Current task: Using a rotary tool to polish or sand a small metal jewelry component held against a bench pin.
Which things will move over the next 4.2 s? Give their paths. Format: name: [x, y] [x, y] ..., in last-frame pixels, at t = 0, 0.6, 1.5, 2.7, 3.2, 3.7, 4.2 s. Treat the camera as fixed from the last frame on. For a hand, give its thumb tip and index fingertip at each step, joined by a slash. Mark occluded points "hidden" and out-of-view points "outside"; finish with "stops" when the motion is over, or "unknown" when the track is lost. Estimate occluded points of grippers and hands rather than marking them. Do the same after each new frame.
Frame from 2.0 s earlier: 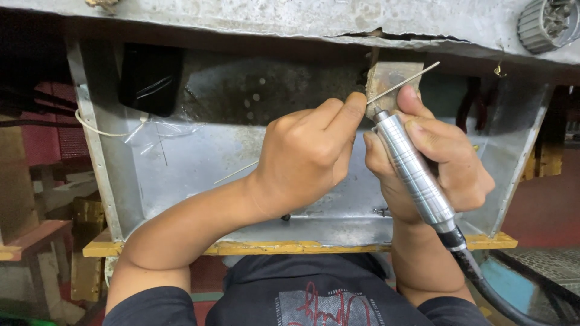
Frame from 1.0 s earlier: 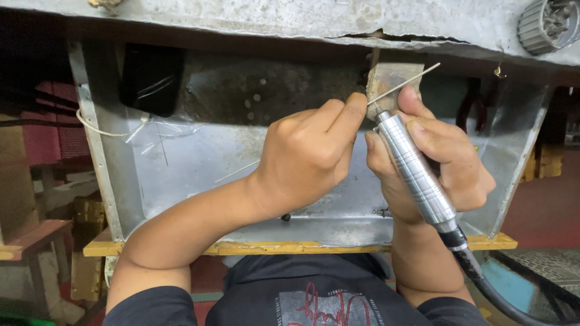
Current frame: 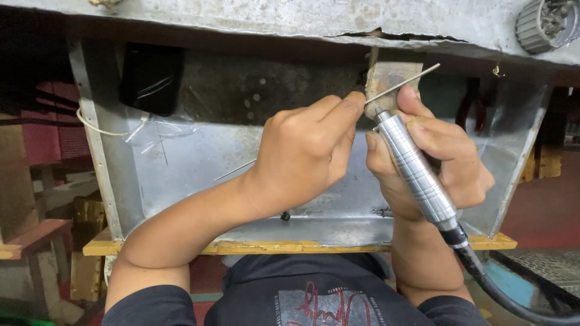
silver rotary tool handpiece: [417, 170] [416, 170] [419, 171] [430, 171] [478, 184] [500, 192] [482, 217]
thin flat metal strip: [381, 95] [380, 95] [377, 96] [382, 96] [383, 83] [393, 101] [389, 126]
left hand: [343, 120]/[361, 99] [343, 118]/[361, 101] [355, 113]/[346, 135] [359, 115]/[339, 142] [352, 105]/[360, 122] [361, 130]/[368, 118] [360, 152]/[377, 133]
right hand: [371, 129]/[414, 132] [371, 130]/[413, 132] [376, 143]/[418, 132] [395, 145]/[427, 132] [464, 172]/[469, 143] [492, 178]/[497, 155] [469, 212]/[479, 181]

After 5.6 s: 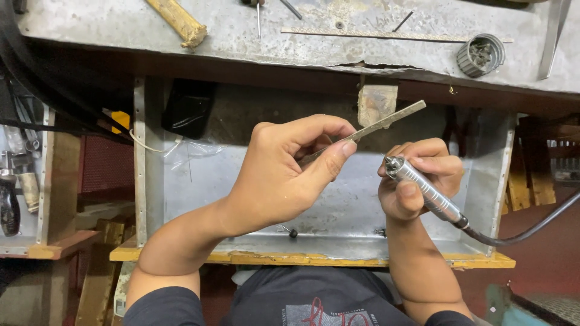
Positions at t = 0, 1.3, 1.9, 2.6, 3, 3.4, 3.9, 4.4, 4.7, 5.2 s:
silver rotary tool handpiece: [425, 190] [426, 180] [421, 177] [447, 204] [429, 208] [437, 212] [425, 203] [425, 202] [427, 204] [427, 208]
thin flat metal strip: [367, 130] [371, 124] [367, 126] [372, 119] [315, 146] [311, 137] [312, 140] [314, 140] [317, 143] [319, 146]
left hand: [352, 145]/[354, 145] [355, 141]/[355, 141] [352, 140]/[354, 142] [353, 131]/[361, 122] [305, 154]/[307, 148] [302, 147]/[304, 143] [304, 150]/[306, 145] [306, 151]/[308, 145] [309, 153]/[311, 148] [311, 155]/[311, 151]
right hand: [410, 183]/[418, 165] [406, 169]/[414, 153] [399, 165]/[408, 151] [424, 187]/[433, 179] [401, 188]/[409, 183] [407, 190]/[413, 186] [397, 184]/[402, 180] [395, 184]/[401, 179] [397, 188]/[403, 181] [398, 190]/[404, 182]

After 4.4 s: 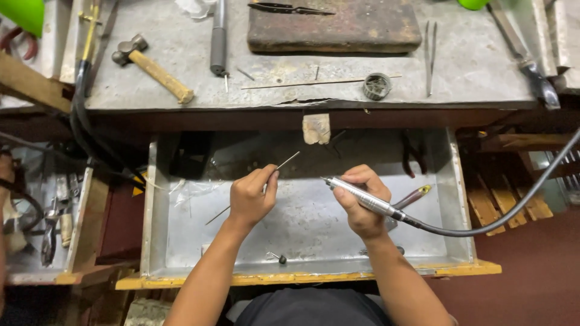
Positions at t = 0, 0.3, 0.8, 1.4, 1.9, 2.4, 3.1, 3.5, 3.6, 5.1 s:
silver rotary tool handpiece: [364, 197] [365, 198] [365, 201] [364, 200] [361, 203] [357, 202] [355, 202] [377, 195] [380, 194] [378, 175]
thin flat metal strip: [281, 165] [283, 167] [287, 170] [291, 172] [290, 175] [292, 174] [292, 169] [283, 182] [286, 183] hidden
metal-lined wooden drawer: [306, 204] [306, 204] [306, 204] [306, 204] [306, 204] [306, 204] [306, 204] [306, 204] [306, 204] [324, 165]
left hand: [275, 173]/[276, 169] [278, 175]/[279, 171] [281, 177]/[281, 175] [282, 179]/[285, 177] [283, 181]/[284, 178] [284, 182]/[286, 179] [278, 179]/[285, 174] [277, 188]/[278, 184] [280, 186]/[275, 194] [320, 166]/[297, 164]
right hand: [337, 185]/[344, 182] [338, 187]/[345, 182] [338, 187]/[345, 183] [337, 192]/[343, 183] [333, 191]/[340, 186] [331, 192]/[337, 187] [327, 192]/[335, 187] [356, 179]/[358, 179] [359, 178]/[363, 181] [361, 170]/[371, 157]

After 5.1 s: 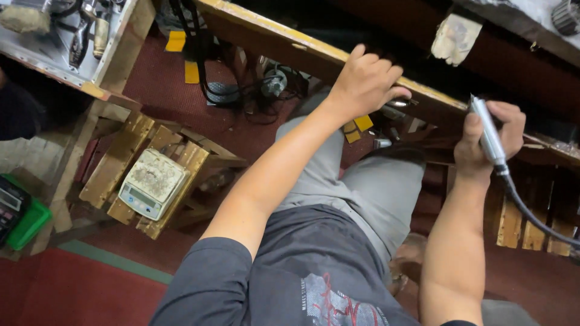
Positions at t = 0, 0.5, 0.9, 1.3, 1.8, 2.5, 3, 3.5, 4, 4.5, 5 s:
silver rotary tool handpiece: [488, 132] [490, 132] [495, 133] [497, 133] [498, 132] [499, 131] [497, 130] [492, 136] [468, 180] [490, 144] outside
thin flat metal strip: hidden hidden hidden hidden hidden hidden hidden hidden [309, 74] [309, 74] [345, 90]
metal-lined wooden drawer: [421, 95] [405, 91] [407, 88] [410, 87] [417, 92] [413, 91] [412, 91] [406, 86] [379, 97] [378, 91] [378, 91]
left hand: [414, 94]/[387, 81] [380, 84]/[384, 81] [378, 75]/[390, 62] [377, 72]/[361, 55] [378, 76]/[386, 58] [380, 78]/[388, 61] [381, 80]/[391, 62] [388, 100]/[377, 80] [354, 176]/[336, 173] [324, 108]/[315, 101] [322, 94]/[325, 98]
right hand: [475, 116]/[489, 109] [480, 109]/[490, 109] [483, 109]/[494, 108] [485, 111]/[495, 110] [485, 108]/[495, 109] [488, 106]/[496, 108] [486, 103]/[495, 107] [477, 111]/[489, 113] [435, 152]/[451, 151] [460, 125]/[477, 119] [571, 85]/outside

